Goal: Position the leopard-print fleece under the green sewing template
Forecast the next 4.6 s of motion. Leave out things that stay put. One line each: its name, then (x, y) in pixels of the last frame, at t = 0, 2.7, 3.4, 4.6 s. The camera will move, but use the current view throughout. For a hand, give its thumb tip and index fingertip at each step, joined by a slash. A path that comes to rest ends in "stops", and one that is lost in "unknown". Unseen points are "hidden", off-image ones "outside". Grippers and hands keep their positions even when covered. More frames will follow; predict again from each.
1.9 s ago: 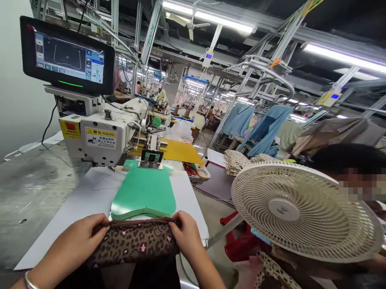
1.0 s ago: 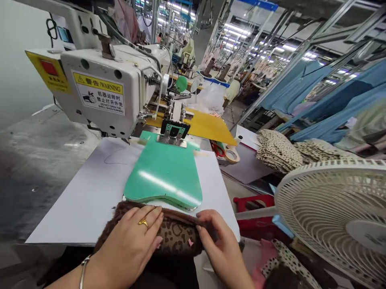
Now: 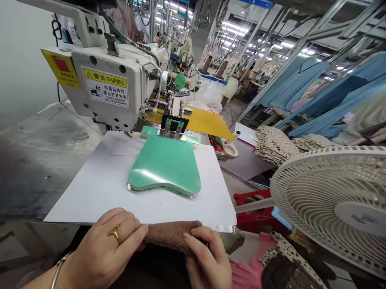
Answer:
brown leopard-print fleece piece: (168, 238) (150, 215) (156, 205) (164, 167)
left hand: (132, 229)/(149, 230) (123, 194)/(118, 201) (132, 174)/(129, 176) (120, 132)/(125, 133)
right hand: (196, 246)/(184, 237) (194, 208)/(192, 214) (197, 186)/(196, 190) (224, 155)/(226, 146)

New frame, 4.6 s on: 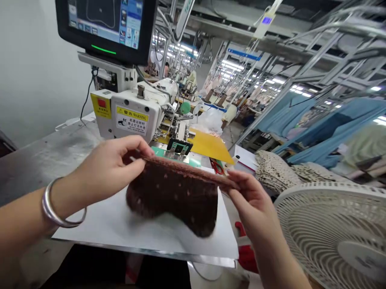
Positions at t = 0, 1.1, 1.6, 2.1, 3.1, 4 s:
brown leopard-print fleece piece: (175, 193) (166, 192) (172, 199) (149, 264) (156, 227) (150, 163)
left hand: (143, 161)/(145, 161) (135, 210)/(144, 209) (137, 201)/(139, 205) (124, 223)/(122, 233) (141, 187)/(136, 192) (147, 165)/(155, 164)
right hand: (226, 185)/(228, 177) (190, 227)/(185, 216) (202, 220)/(200, 228) (198, 244)/(202, 249) (196, 205)/(195, 208) (194, 174)/(196, 180)

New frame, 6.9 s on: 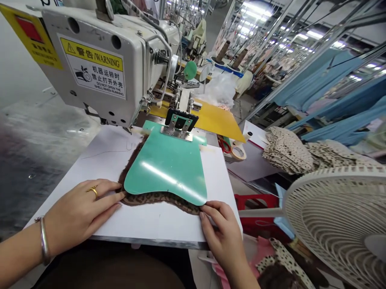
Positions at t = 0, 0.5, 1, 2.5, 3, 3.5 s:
right hand: (204, 213)/(200, 209) (205, 215)/(200, 210) (214, 215)/(211, 210) (212, 210)/(207, 200) (214, 177)/(204, 165) (206, 169)/(197, 160)

